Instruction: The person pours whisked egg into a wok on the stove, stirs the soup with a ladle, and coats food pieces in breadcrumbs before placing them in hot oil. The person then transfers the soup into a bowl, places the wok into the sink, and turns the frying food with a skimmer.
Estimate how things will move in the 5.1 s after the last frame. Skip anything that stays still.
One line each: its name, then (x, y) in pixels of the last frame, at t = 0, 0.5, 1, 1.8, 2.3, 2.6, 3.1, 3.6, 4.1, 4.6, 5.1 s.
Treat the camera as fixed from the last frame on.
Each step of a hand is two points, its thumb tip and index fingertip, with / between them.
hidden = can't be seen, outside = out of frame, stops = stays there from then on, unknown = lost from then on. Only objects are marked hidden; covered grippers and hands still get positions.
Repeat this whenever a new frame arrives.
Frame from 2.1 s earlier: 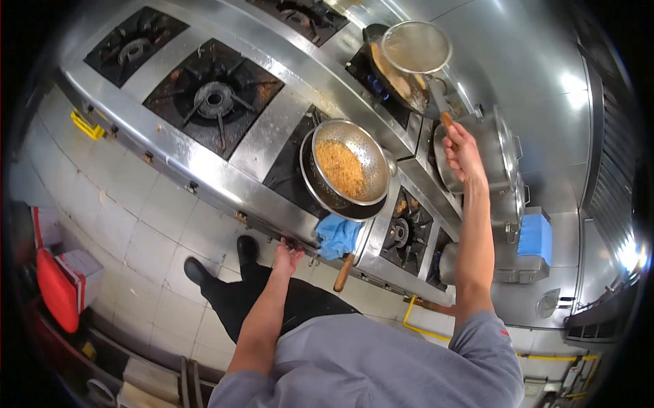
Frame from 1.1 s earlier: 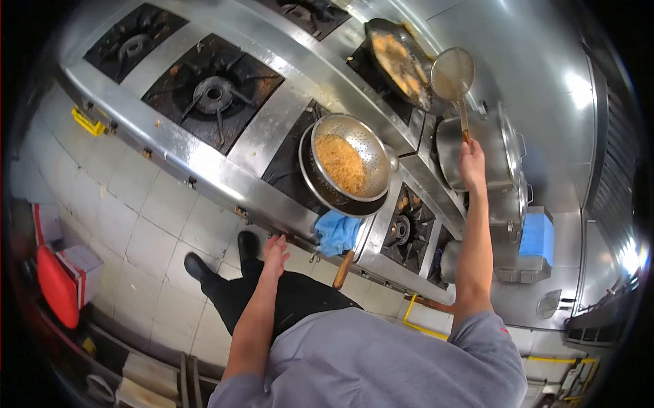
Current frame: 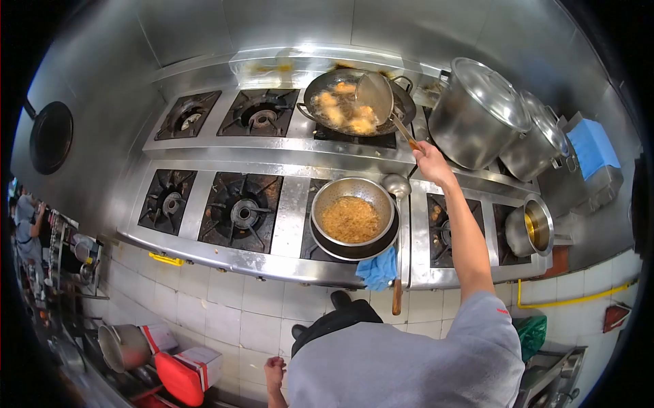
mesh skimmer with wooden handle: (375, 101) (374, 103) (360, 98) (365, 86) (400, 71) (414, 88) (409, 108) (409, 81) (376, 126) (357, 224) (349, 237)
left hand: (281, 357)/(280, 357) (273, 379)/(273, 379) (277, 375)/(276, 375) (277, 380)/(276, 380) (284, 387)/(283, 387) (282, 387)/(283, 387) (271, 371)/(271, 371) (271, 381)/(273, 380) (249, 379)/(248, 384) (245, 367)/(245, 368) (265, 388)/(265, 389)
right hand: (416, 149)/(415, 146) (427, 155)/(427, 146) (418, 156)/(414, 151) (397, 138)/(396, 135) (423, 120)/(424, 115) (434, 136)/(436, 134) (435, 137)/(435, 143) (439, 135)/(434, 138) (405, 213)/(402, 209) (382, 305)/(383, 284) (389, 301)/(383, 282)

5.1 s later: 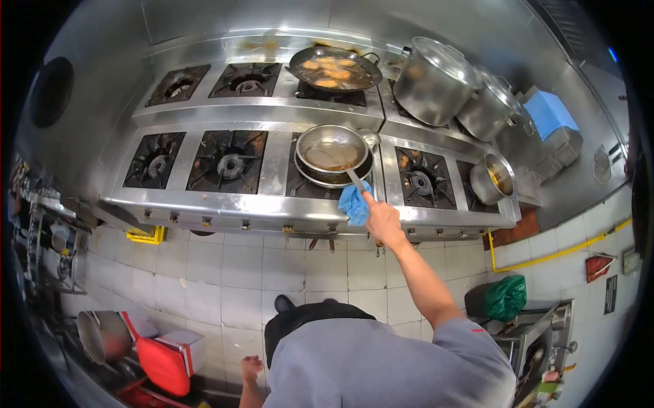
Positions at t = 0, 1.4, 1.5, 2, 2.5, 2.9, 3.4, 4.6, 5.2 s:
mesh skimmer with wooden handle: (335, 152) (381, 126) (388, 122) (406, 85) (382, 67) (377, 51) (377, 55) (364, 42) (351, 43)
steel colander of fried crumbs stacked on a steel bowl: (331, 153) (331, 153) (331, 153) (326, 159) (317, 83) (318, 39) (323, 36) (294, 64) (322, 147)
left hand: (255, 352)/(255, 353) (309, 205)/(303, 207) (312, 174)/(304, 181) (301, 174)/(300, 174) (278, 82)/(279, 81) (289, 30)/(288, 32) (302, 23)/(301, 24) (263, 68)/(262, 70) (297, 159)/(294, 164)
right hand: (375, 211)/(367, 192) (410, 213)/(409, 201) (416, 210)/(414, 199) (429, 156)/(426, 149) (409, 123)/(404, 119) (394, 101)/(388, 97) (387, 93)/(382, 91) (386, 74)/(385, 75) (378, 71)/(378, 72)

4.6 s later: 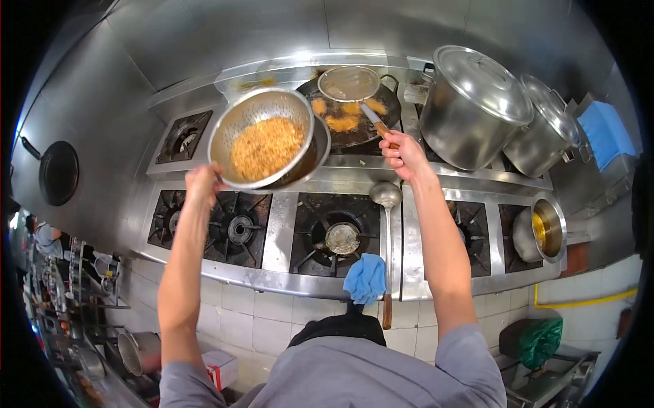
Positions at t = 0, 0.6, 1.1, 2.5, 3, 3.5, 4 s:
mesh skimmer with wooden handle: (349, 86) (317, 99) (308, 115) (288, 260) (330, 152) (367, 99) (337, 109)
steel colander of fried crumbs stacked on a steel bowl: (263, 139) (319, 225) (328, 230) stops
left hand: (219, 163)/(220, 164) (290, 245)/(286, 252) (301, 250)/(296, 259) (268, 368)/(264, 371) (268, 378)/(270, 382) (291, 398)/(291, 399) (304, 402)/(307, 404)
right hand: (387, 133)/(387, 133) (374, 133)/(374, 134) (371, 144)/(368, 144) (360, 328)/(356, 304) (403, 230)/(408, 210) (403, 139)/(404, 128) (385, 147)/(380, 127)

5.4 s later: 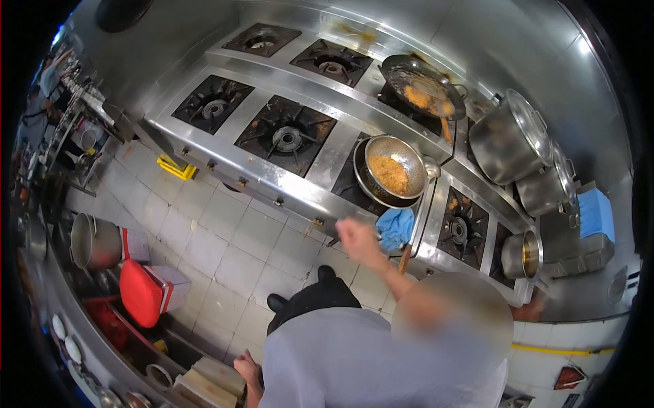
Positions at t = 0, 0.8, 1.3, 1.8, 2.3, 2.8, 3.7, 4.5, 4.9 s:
left hand: (248, 355)/(243, 354) (258, 370)/(249, 366) outside unknown
right hand: (342, 225)/(345, 229) (326, 282)/(325, 282) (288, 263)/(291, 264) (307, 320)/(309, 319) (284, 350)/(292, 344) (266, 358)/(282, 350) (298, 293)/(300, 296) (242, 312)/(253, 310) (269, 336)/(281, 340)

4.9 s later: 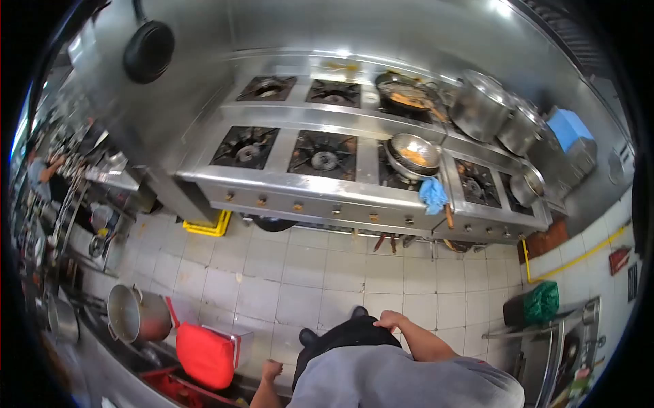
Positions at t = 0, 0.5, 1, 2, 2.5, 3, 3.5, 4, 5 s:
left hand: (282, 360)/(281, 364) (314, 337)/(312, 339) (386, 303)/(379, 307) (396, 302)/(395, 304) (404, 314)/(401, 314) (476, 332)/(473, 332) (444, 323)/(440, 322) (423, 329)/(418, 329) (363, 356)/(363, 358)
right hand: (372, 323)/(382, 324) (412, 333)/(415, 339) (447, 346)/(449, 344) (411, 383)/(407, 386) (430, 386)/(428, 387) (474, 385)/(471, 385) (460, 387)/(456, 388) (482, 363)/(481, 363) (454, 288)/(454, 290)

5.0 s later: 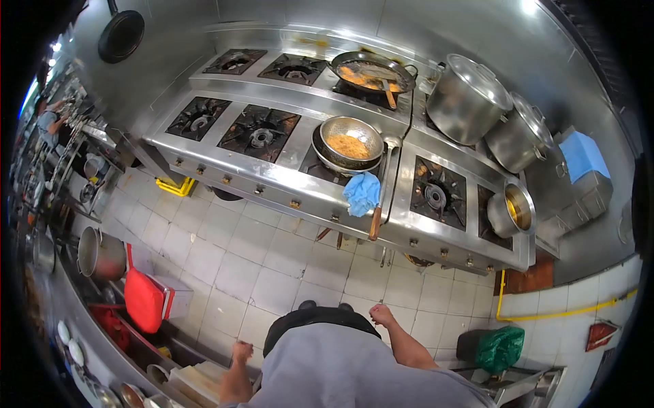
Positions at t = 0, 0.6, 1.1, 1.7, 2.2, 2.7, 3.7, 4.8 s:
mesh skimmer with wooden handle: (379, 75) (379, 75) (379, 75) (379, 75) (378, 72) (390, 79) (379, 71) (391, 81)
left hand: (252, 343)/(251, 344) (283, 330)/(282, 331) (280, 339)/(277, 342) (235, 303)/(234, 305) (237, 312)/(236, 315) (250, 295)/(250, 297) (257, 303)/(257, 305) (255, 300)/(255, 302)
right hand: (370, 309)/(370, 311) (390, 310)/(390, 313) (383, 319)/(385, 321) (336, 239)/(339, 240) (381, 109)/(388, 97) (393, 93)/(399, 86) (385, 86)/(383, 87) (398, 93)/(397, 95)

